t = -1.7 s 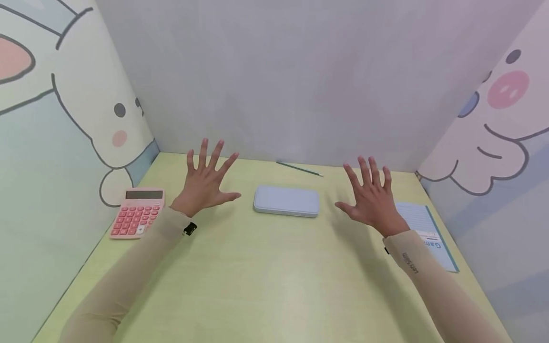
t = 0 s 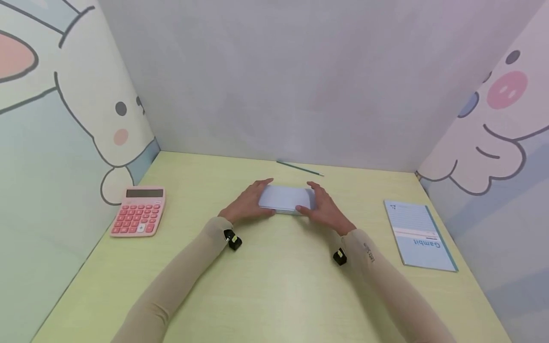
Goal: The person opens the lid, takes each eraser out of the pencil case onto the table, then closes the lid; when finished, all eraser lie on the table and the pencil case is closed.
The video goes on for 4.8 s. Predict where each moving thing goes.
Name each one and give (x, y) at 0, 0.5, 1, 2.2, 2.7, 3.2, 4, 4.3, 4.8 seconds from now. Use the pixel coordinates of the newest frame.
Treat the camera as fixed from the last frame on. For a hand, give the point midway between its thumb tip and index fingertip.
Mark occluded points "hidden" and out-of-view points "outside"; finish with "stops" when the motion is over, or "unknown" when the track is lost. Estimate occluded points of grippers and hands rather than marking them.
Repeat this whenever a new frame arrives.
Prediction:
right hand: (303, 196) (300, 203) (298, 201) (310, 195) (319, 186) (319, 190) (318, 188) (316, 190) (301, 203)

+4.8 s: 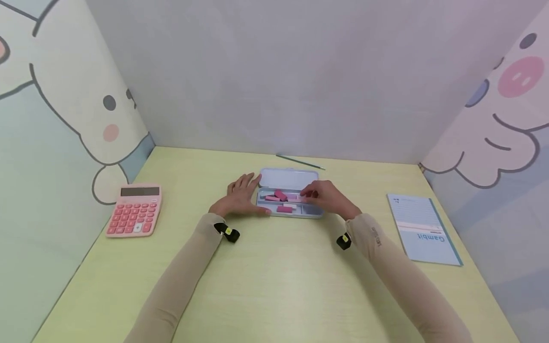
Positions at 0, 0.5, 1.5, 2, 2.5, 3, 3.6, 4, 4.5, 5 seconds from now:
light pink eraser: (293, 196) (292, 197) (328, 184) (330, 184) hidden hidden hidden hidden hidden (331, 184)
pale pink eraser: (304, 198) (304, 198) (304, 198) (304, 198) (304, 198) (304, 198) (303, 198) (312, 189) (333, 181) (349, 183)
right hand: (302, 200) (299, 200) (336, 183) (336, 183) (324, 184) (307, 199) (307, 199) (318, 189) (341, 182) (355, 183)

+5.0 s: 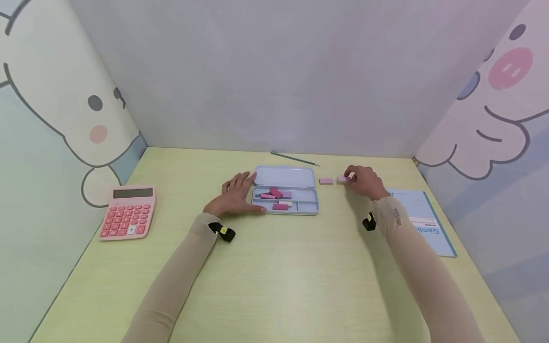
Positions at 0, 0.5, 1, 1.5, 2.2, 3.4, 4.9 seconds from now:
dark pink eraser: (275, 192) (275, 192) (275, 192) (275, 192) (275, 192) (281, 190) (326, 189)
right hand: (349, 179) (350, 181) (343, 174) (318, 174) (284, 190) (284, 189) (334, 190)

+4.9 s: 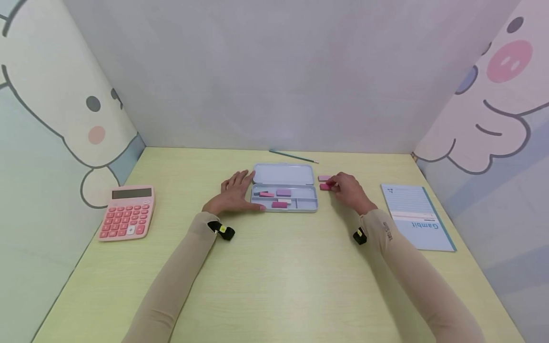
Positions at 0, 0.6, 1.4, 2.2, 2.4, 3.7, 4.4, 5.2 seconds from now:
rose pink eraser: (267, 194) (267, 194) (267, 194) (267, 194) (267, 194) (315, 185) (344, 189) (347, 186)
right hand: (333, 188) (332, 187) (303, 185) (271, 195) (270, 195) (324, 185) (354, 188) (352, 185)

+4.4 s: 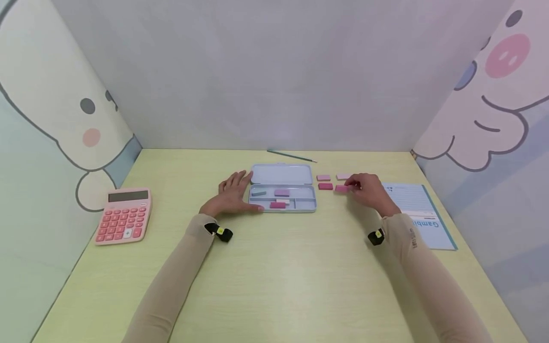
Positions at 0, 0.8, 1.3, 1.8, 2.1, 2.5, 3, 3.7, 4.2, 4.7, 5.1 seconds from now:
light teal eraser: (258, 193) (258, 193) (258, 193) (258, 193) (258, 193) (258, 193) (258, 193) (258, 193) (260, 193) (264, 192) (276, 191)
right hand: (352, 187) (350, 184) (348, 186) (344, 181) (329, 178) (302, 177) (280, 183) (264, 191) (262, 192) (267, 189) (281, 189)

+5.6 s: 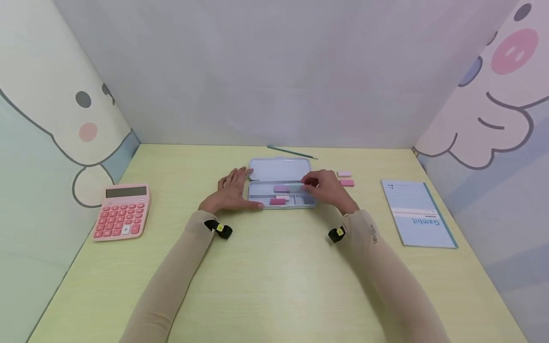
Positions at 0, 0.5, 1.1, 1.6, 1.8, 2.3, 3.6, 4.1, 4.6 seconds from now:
light teal eraser: (296, 189) (312, 189) (325, 191) (328, 194) (327, 193) (326, 193) hidden hidden hidden
right hand: (303, 186) (319, 189) (333, 191) (336, 193) (335, 194) (334, 191) (288, 188) stops

